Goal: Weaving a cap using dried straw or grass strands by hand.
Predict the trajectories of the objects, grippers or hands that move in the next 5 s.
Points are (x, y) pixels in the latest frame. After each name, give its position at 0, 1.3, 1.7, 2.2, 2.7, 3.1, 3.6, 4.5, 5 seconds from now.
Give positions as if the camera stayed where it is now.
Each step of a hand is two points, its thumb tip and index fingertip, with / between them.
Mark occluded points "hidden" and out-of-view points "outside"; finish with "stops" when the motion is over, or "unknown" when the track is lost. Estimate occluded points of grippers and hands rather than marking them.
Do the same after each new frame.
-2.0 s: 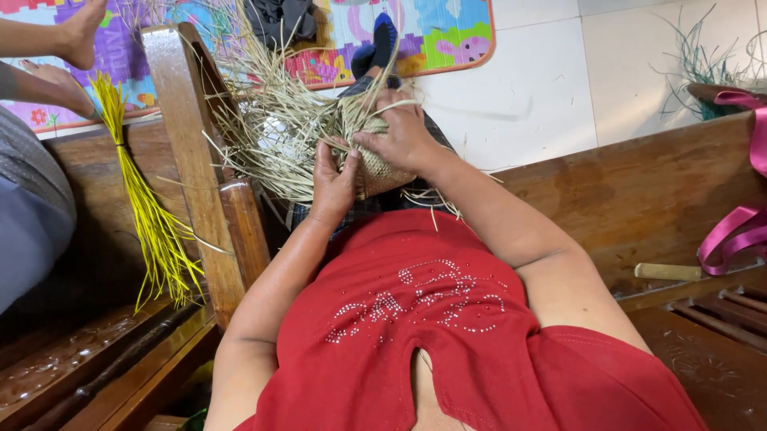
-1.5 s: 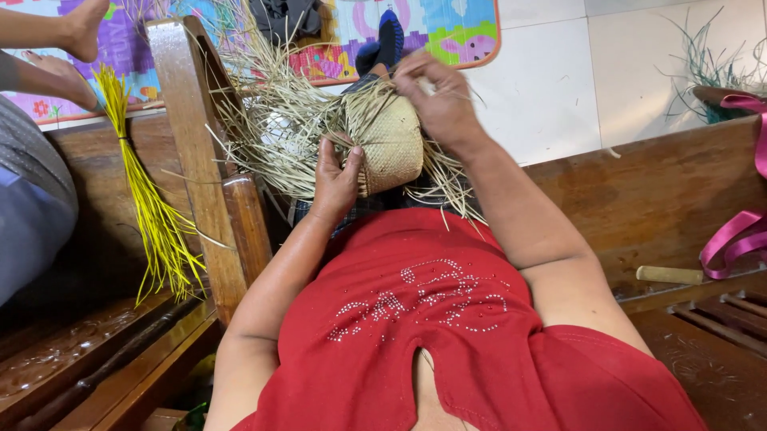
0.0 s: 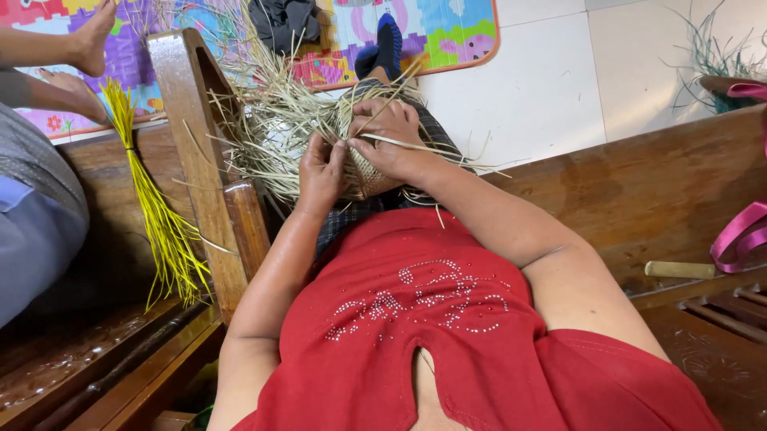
right hand: (351, 141)/(354, 136) (354, 131)/(354, 135) (355, 127)/(355, 130) (348, 150)/(351, 143) (346, 145)/(349, 142) (346, 128)/(349, 128) (323, 132)/(320, 131) (354, 136)/(352, 130) (361, 108)/(368, 116)

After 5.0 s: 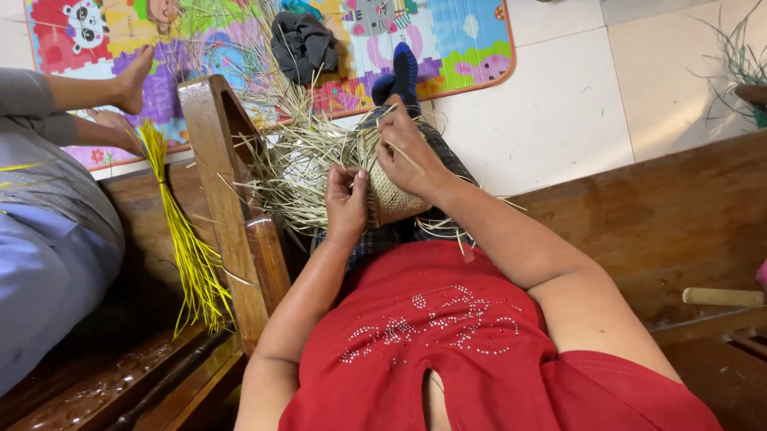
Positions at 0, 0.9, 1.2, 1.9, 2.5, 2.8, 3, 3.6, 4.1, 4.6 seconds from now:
left hand: (360, 171)/(355, 174) (360, 168)/(356, 171) (358, 167)/(356, 169) (363, 170)/(361, 171) (363, 172)/(363, 172) (364, 172)/(364, 172) (363, 170)/(363, 169) (333, 162)/(331, 165) (354, 200)/(350, 190) (366, 173)/(361, 166)
right hand: (380, 144)/(386, 151) (358, 149)/(378, 151) (381, 149)/(371, 140) (384, 173)/(367, 154) (384, 169)/(365, 165) (367, 176)/(375, 173) (363, 173)/(376, 168) (368, 163)/(376, 164) (368, 167)/(372, 164) (373, 172)/(377, 168)

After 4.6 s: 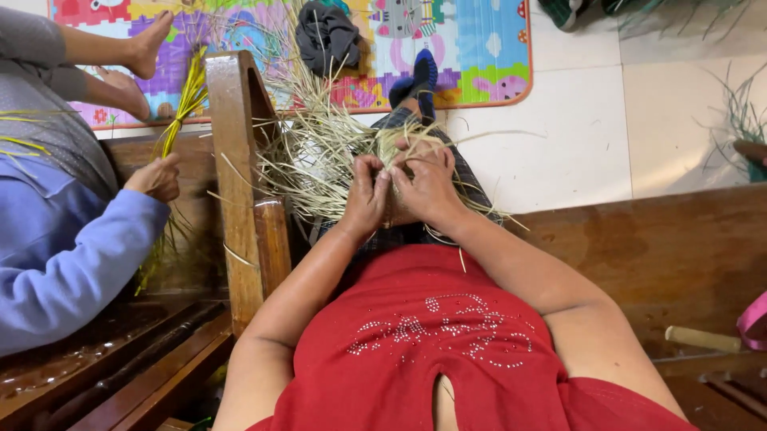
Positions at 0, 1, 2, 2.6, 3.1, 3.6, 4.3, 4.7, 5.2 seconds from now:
left hand: (384, 170)/(379, 164) (415, 216)/(414, 201) (402, 194)/(400, 190) (402, 222)/(400, 217) (413, 212)/(410, 206) (399, 203)/(396, 198) (402, 197)/(399, 192) stops
right hand: (390, 171)/(394, 167) (416, 205)/(421, 205) (436, 183)/(447, 155) (426, 181)/(431, 156) (428, 184)/(436, 162) (414, 178)/(425, 157) (405, 194)/(405, 190) stops

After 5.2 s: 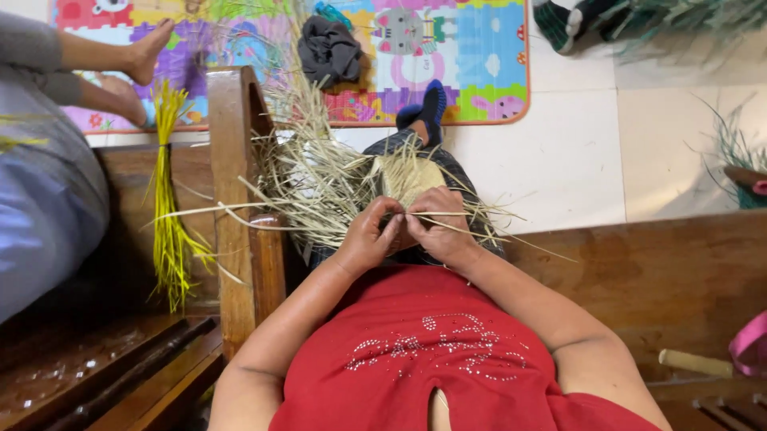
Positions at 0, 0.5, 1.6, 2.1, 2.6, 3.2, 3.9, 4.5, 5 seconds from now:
left hand: (401, 215)/(401, 210) (402, 215)/(405, 211) (400, 211)/(400, 206) (398, 202)/(397, 199) (389, 212)/(387, 210) (394, 207)/(392, 204) (396, 207)/(394, 205) (391, 204)/(389, 202) (279, 187)/(280, 191)
right hand: (404, 215)/(408, 215) (407, 190)/(407, 189) (421, 198)/(414, 197) (410, 190)/(413, 189) (418, 196)/(400, 186) (420, 178)/(423, 178) (659, 146)/(700, 141) (403, 221)/(397, 201) (403, 224)/(393, 196)

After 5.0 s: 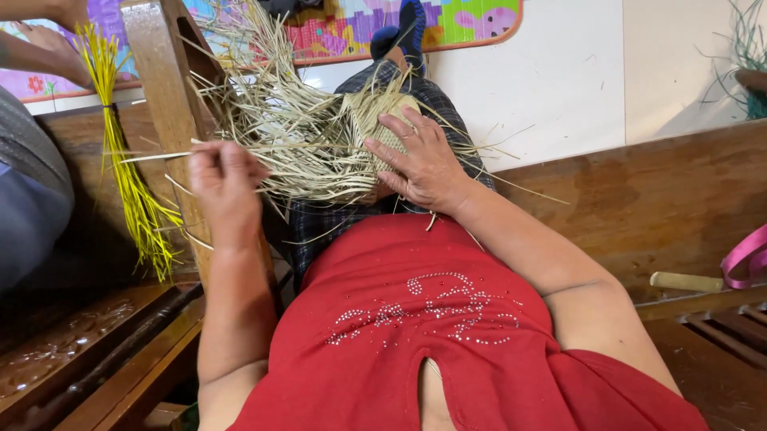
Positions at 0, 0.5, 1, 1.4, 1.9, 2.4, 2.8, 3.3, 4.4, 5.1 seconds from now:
left hand: (228, 145)/(231, 149) (369, 159)/(359, 139) (368, 154)/(351, 134) (364, 147)/(352, 135) (363, 146)/(354, 138) (370, 150)/(358, 139) (370, 148)/(359, 139) (372, 150)/(361, 140) (368, 149)/(369, 146) (366, 146)/(365, 144)
right hand: (378, 174)/(362, 143) (381, 171)/(366, 142) (378, 168)/(362, 140) (417, 114)/(408, 99) (392, 106)/(383, 94) (369, 138)/(375, 135) (391, 121)/(394, 110) (366, 127)/(386, 126) (434, 103)/(428, 100) (370, 140)/(374, 138)

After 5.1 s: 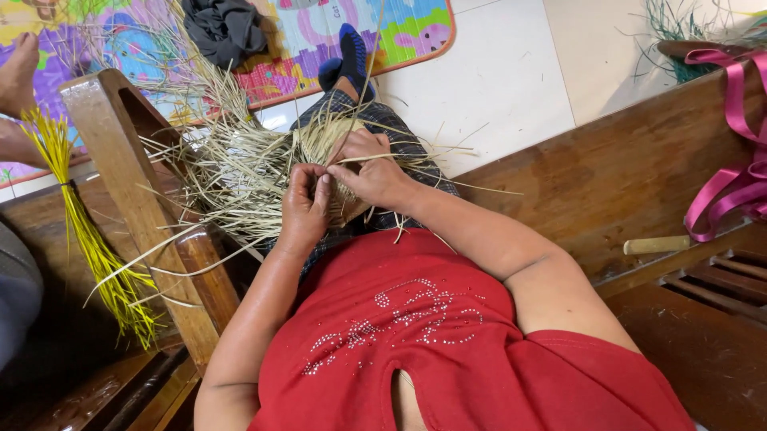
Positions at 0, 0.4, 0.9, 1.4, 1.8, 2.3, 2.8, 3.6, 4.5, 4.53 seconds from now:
left hand: (324, 176)/(323, 174) (315, 177)/(323, 173) (323, 176)/(322, 177) (316, 175)/(317, 176) (304, 173)/(311, 175) (321, 176)/(311, 176) (319, 187)/(307, 179) (322, 184)/(312, 176) (324, 184)/(320, 183) (324, 184)/(320, 183)
right hand: (324, 169)/(329, 167) (314, 146)/(312, 145) (300, 163)/(300, 158) (331, 164)/(338, 172) (339, 154)/(345, 156) (354, 122)/(353, 132) (318, 166)/(308, 158) (314, 183)/(321, 179) (400, 123)/(407, 139) (402, 113)/(410, 105)

